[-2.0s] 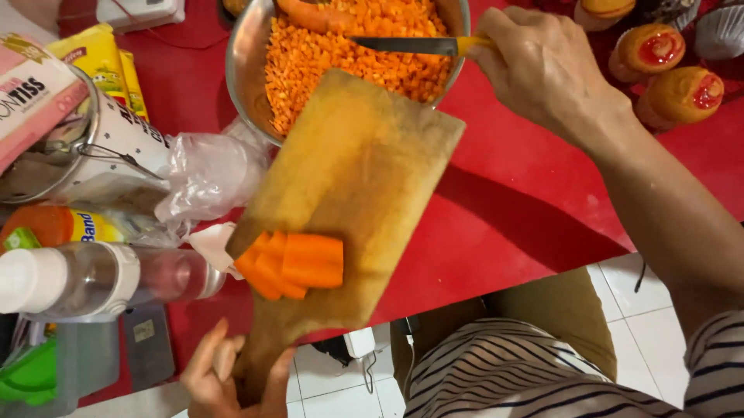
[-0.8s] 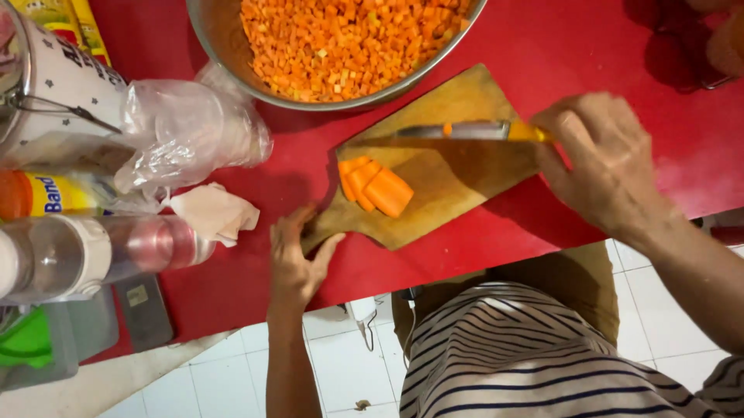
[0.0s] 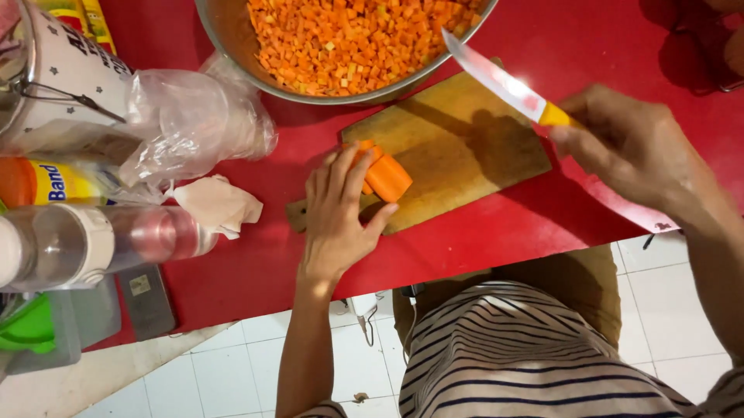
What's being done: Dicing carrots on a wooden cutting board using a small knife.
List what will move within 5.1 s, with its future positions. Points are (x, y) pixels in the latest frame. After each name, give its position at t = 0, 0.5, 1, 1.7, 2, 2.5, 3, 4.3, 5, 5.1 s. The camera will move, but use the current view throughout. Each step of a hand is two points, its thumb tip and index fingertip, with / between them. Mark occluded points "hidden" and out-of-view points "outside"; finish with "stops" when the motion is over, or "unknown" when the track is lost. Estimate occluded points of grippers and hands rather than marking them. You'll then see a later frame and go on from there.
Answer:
small yellow-handled knife: (535, 108) (514, 161) (499, 168) (488, 181) (489, 180) (489, 180) (486, 176) stops
batch of carrot pieces: (388, 179) (412, 184) (469, 159) (472, 162) (472, 162) (472, 162) (469, 155) stops
left hand: (393, 205)/(372, 152) (414, 188)/(408, 161) (466, 162)/(463, 145) (466, 163)/(471, 132) (467, 161)/(471, 128) (462, 164)/(469, 134) (472, 169)/(468, 130) (462, 169)/(460, 133) (471, 172)/(461, 131) (473, 174)/(459, 132)
right hand: (557, 135)/(559, 129) (538, 192)/(538, 171) (538, 218)/(518, 172) (524, 239)/(499, 183) (526, 234)/(500, 181) (531, 230)/(499, 187) (527, 226)/(493, 184) (524, 223)/(493, 181) stops

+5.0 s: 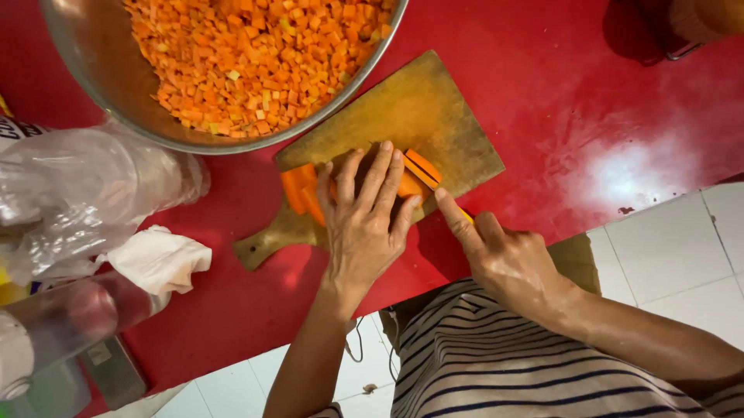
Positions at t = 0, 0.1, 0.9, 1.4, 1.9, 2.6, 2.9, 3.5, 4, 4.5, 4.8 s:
small yellow-handled knife: (437, 188) (437, 191) (437, 200) (434, 199) (431, 199) (431, 200) (427, 202) (429, 195) (467, 179) (475, 171) (473, 172)
left hand: (421, 194)/(402, 152) (423, 196)/(400, 153) (410, 205)/(399, 160) (408, 203)/(397, 162) (414, 204)/(395, 159) (396, 200)/(389, 163) (397, 199)/(388, 166) (405, 201)/(391, 162) (438, 188)/(400, 149) (430, 194)/(412, 153) (413, 203)/(409, 157)
right hand: (484, 236)/(445, 196) (483, 234)/(444, 196) (482, 245)/(444, 205) (483, 244)/(440, 203) (477, 241)/(436, 204) (474, 247)/(436, 206) (476, 248)/(433, 207) (459, 237)/(434, 201) (488, 218)/(473, 179) (501, 210)/(483, 171) (500, 209)/(482, 168)

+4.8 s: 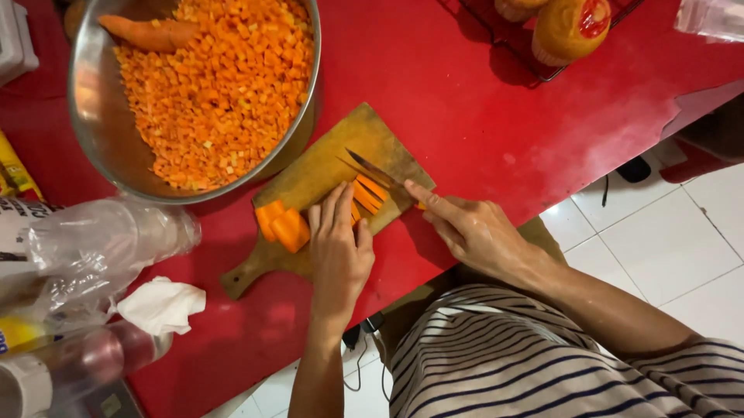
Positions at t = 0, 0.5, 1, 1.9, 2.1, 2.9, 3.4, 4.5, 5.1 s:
small yellow-handled knife: (405, 189) (409, 181) (419, 173) (403, 188) (402, 191) (399, 192) (399, 200) (395, 207) (391, 193)
batch of carrot pieces: (366, 195) (367, 195) (374, 177) stops
left hand: (362, 222)/(352, 185) (341, 193)/(339, 177) (385, 183)/(376, 166) (377, 194)/(365, 179) (375, 194)/(366, 178) (375, 192)/(368, 180) (373, 200)/(364, 187) (365, 207)/(357, 192) (370, 198)/(360, 186)
right hand: (433, 216)/(411, 185) (435, 214)/(417, 175) (443, 205)/(421, 171) (441, 227)/(406, 189) (440, 229)/(405, 188) (436, 230)/(402, 191) (437, 235)/(403, 199) (436, 240)/(398, 202) (424, 221)/(396, 190)

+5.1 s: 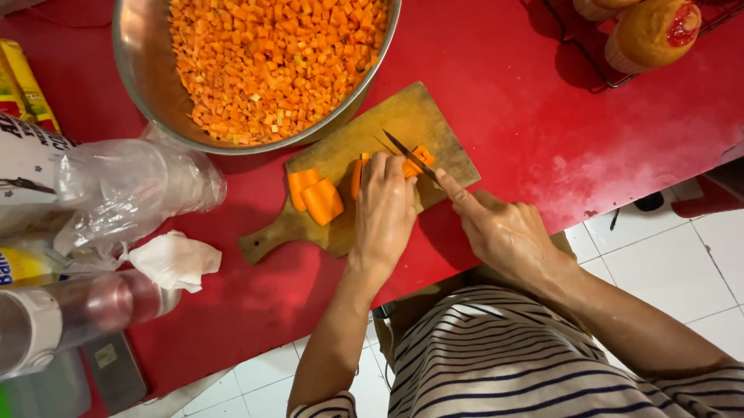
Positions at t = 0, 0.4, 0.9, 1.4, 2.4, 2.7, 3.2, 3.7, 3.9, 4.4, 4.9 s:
small yellow-handled knife: (436, 176) (436, 188) (425, 175) (433, 188) (437, 195) (418, 179) (417, 183) (423, 196) (420, 195) (417, 189) (414, 196)
left hand: (411, 180)/(403, 166) (405, 183)/(398, 168) (405, 181)/(398, 169) (402, 185)/(393, 173) (369, 176)/(358, 163) (395, 192)/(391, 173) (390, 192)/(385, 179) (389, 194)/(384, 175) (390, 201)/(384, 175) (387, 206)/(382, 184) (389, 200)/(382, 186)
right hand: (466, 210)/(442, 175) (474, 226)/(442, 185) (460, 215)/(434, 175) (470, 222)/(441, 189) (471, 229)/(445, 197) (454, 216)/(426, 185) (454, 223)/(421, 182) (466, 235)/(432, 194) (465, 237)/(429, 196) (457, 223)/(424, 187) (460, 236)/(422, 196)

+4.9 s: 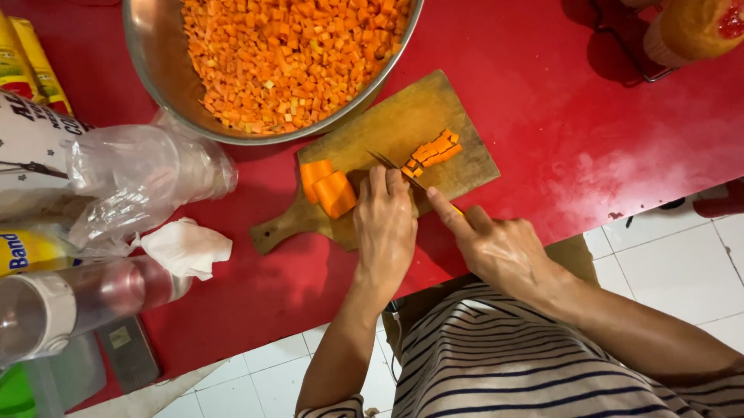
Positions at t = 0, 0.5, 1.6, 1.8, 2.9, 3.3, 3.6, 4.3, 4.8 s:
small yellow-handled knife: (429, 192) (427, 189) (423, 199) (414, 194) (416, 198) (413, 193) (419, 206) (437, 190) (457, 181)
pile of flat carrot slices: (328, 187) (328, 187) (328, 187) (328, 187) (328, 187) (328, 187) (328, 187) (328, 187) (334, 203)
left hand: (403, 195)/(396, 181) (397, 198)/(392, 181) (394, 207)/(393, 190) (395, 201)/(393, 189) (395, 227)/(390, 199) (386, 217)/(392, 206) (384, 206)/(390, 208) (316, 237)/(301, 192) (323, 250)/(306, 210)
right hand: (474, 235)/(437, 193) (467, 229)/(435, 187) (466, 237)/(431, 197) (461, 234)/(422, 192) (463, 239)/(423, 200) (459, 234)/(422, 195) (463, 238)/(426, 202) (453, 211)/(446, 190) (480, 192)/(485, 181)

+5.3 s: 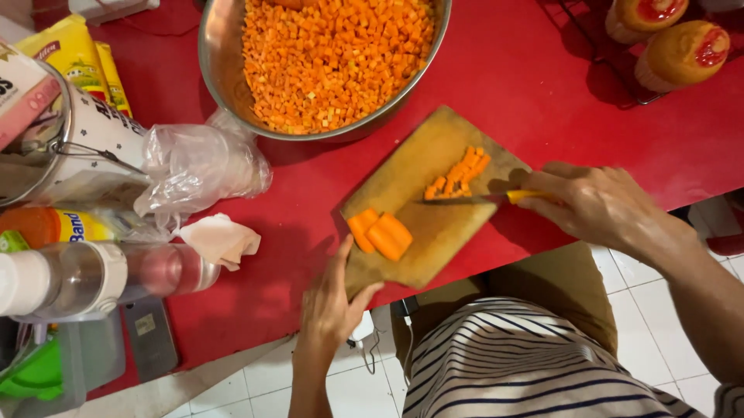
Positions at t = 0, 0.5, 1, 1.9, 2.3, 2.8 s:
wooden cutting board: (430, 197) (403, 200) (386, 196) (363, 182) (439, 223) (430, 176)
small yellow-handled knife: (502, 197) (469, 147) (467, 147) (422, 18) (468, 59) (458, 137)
batch of carrot pieces: (459, 173) (429, 144) (404, 139) hidden hidden hidden
pile of flat carrot slices: (379, 233) (337, 243) (315, 248) (293, 241) (369, 259) (373, 201)
left hand: (382, 289)/(347, 237) (340, 322)/(276, 255) (322, 324)/(249, 266) (305, 320)/(230, 264) (364, 323)/(324, 267) (363, 248)/(337, 203)
right hand: (524, 208)/(511, 181) (493, 148)/(513, 134) (495, 153)/(495, 127) (438, 20)/(479, 19) (491, 61)/(504, 80) (484, 144)/(473, 125)

